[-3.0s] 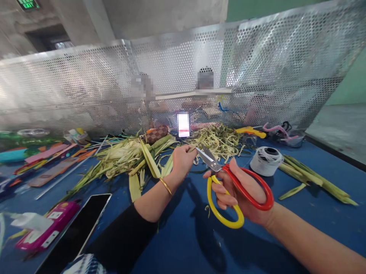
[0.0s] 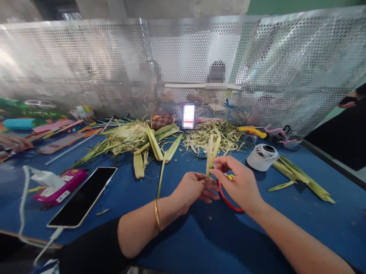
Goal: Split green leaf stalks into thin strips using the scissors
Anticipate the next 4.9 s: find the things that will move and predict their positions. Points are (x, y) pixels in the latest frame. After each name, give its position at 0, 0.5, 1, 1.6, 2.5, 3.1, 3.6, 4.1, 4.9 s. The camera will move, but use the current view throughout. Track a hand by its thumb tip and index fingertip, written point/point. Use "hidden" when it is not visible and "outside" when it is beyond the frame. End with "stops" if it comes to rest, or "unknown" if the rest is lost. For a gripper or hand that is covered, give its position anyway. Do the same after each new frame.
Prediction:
pale green split leaf stalk: (210, 162) (215, 162) (205, 170) (213, 177) (209, 176) (215, 172) (208, 169) (210, 171) (214, 177)
left hand: (215, 182)/(218, 185) (212, 182)/(224, 181) (207, 166)/(212, 173) (221, 181)/(223, 188) (220, 179)/(221, 183) (217, 173)/(222, 181) (211, 172)/(213, 173) (215, 174)/(216, 178) (225, 191)/(222, 186)
right hand: (213, 169)/(212, 165) (213, 168)/(216, 174) (215, 175)/(208, 178) (218, 160)/(214, 162) (222, 158)/(226, 162) (222, 160)/(221, 167) (232, 154)/(227, 155) (230, 157)/(228, 157) (211, 172)/(215, 174)

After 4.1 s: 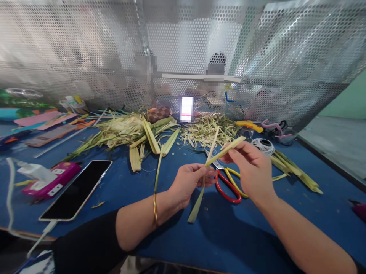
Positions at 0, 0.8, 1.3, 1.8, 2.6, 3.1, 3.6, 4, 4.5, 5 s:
pale green split leaf stalk: (207, 164) (211, 169) (212, 168) (210, 167) (201, 165) (197, 161) (201, 168) (198, 162) (199, 162) (211, 171)
left hand: (213, 167)/(213, 171) (222, 183)/(219, 179) (224, 177)/(221, 181) (208, 166)/(215, 176) (206, 161)/(208, 165) (200, 157)/(204, 158) (207, 165)/(210, 169) (201, 159)/(205, 162) (202, 160)/(208, 163) (224, 177)/(221, 185)
right hand: (228, 150)/(226, 150) (209, 165)/(212, 167) (208, 164)/(210, 170) (213, 160)/(208, 165) (210, 181)/(201, 181) (215, 162)/(212, 164) (208, 162)/(211, 173) (205, 173)/(208, 185) (217, 164)/(218, 172) (205, 162)/(210, 171)

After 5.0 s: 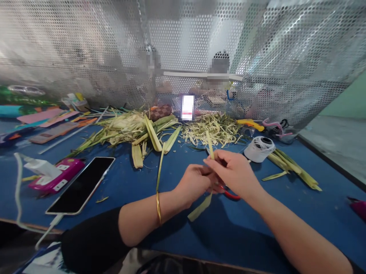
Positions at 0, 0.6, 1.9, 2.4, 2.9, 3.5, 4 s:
pale green split leaf stalk: (212, 167) (197, 156) (204, 159) (198, 151) (203, 159) (214, 168) (208, 165)
left hand: (226, 173)/(223, 181) (200, 152)/(209, 156) (203, 154)/(212, 158) (196, 149)/(202, 150) (203, 152)/(208, 158) (220, 169)/(221, 180) (208, 166)/(213, 173)
right hand: (207, 159)/(212, 167) (210, 175)/(206, 174) (215, 156)/(214, 162) (213, 164)/(212, 165) (213, 171)/(204, 173) (214, 162)/(218, 170) (219, 172)/(212, 172)

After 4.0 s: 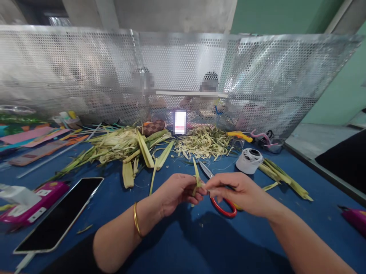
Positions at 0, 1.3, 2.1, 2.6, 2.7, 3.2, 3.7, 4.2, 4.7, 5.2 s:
pale green split leaf stalk: (198, 183) (204, 185) (205, 191) (205, 201) (210, 202) (211, 205) (206, 199) (206, 188) (201, 183) (197, 179)
left hand: (199, 184)/(204, 191) (204, 188)/(207, 193) (205, 194)/(211, 199) (210, 200)/(212, 209) (210, 205)/(213, 213) (207, 216)/(216, 225) (217, 204)/(219, 213) (213, 190)/(214, 199) (200, 179)/(207, 187) (196, 175)/(202, 179)
right hand: (209, 190)/(202, 190) (213, 182)/(221, 194) (209, 186)/(201, 184) (204, 189)/(207, 197) (203, 185)/(208, 192) (204, 173)/(207, 178) (207, 171)/(206, 172) (204, 175)/(211, 185) (206, 174)/(206, 187) (209, 186)/(211, 191)

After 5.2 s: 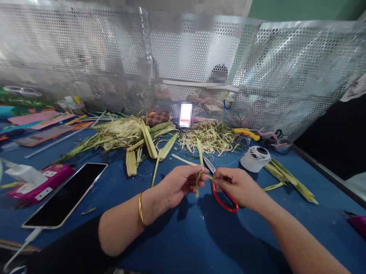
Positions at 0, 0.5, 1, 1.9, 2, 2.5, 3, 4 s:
pale green split leaf stalk: (201, 172) (201, 169) (202, 172) (210, 186) (210, 192) (216, 197) (207, 180) (200, 175)
left hand: (201, 167)/(207, 172) (208, 170)/(208, 169) (209, 174)/(209, 172) (217, 181)/(214, 194) (218, 186)/(214, 201) (224, 202)/(228, 216) (213, 172)/(215, 185) (205, 171)/(208, 178)
right hand: (213, 179)/(215, 185) (205, 186)/(197, 183) (200, 203)/(194, 202) (219, 165)/(228, 180) (214, 171)/(215, 177) (207, 172)/(212, 179) (213, 165)/(214, 178) (207, 187)/(216, 196)

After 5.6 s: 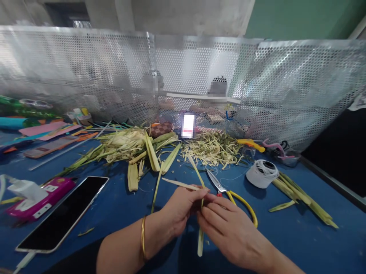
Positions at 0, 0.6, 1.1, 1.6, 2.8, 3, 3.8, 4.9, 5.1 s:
pale green split leaf stalk: (203, 194) (202, 187) (211, 202) (213, 202) (203, 187) (202, 181) (201, 191) (212, 179) (213, 178)
left hand: (213, 191)/(209, 194) (203, 180)/(207, 186) (215, 202)/(212, 213) (217, 207)/(217, 218) (207, 184)/(203, 188) (200, 176)/(206, 182) (205, 186)/(206, 186) (211, 190)/(215, 182) (203, 183)/(209, 177)
right hand: (206, 225)/(195, 221) (211, 199)/(209, 207) (218, 191)/(215, 190) (217, 189)/(213, 195) (214, 195)/(214, 202) (217, 191)/(212, 181) (204, 204)/(202, 195) (212, 186)/(213, 192) (217, 187)/(219, 192)

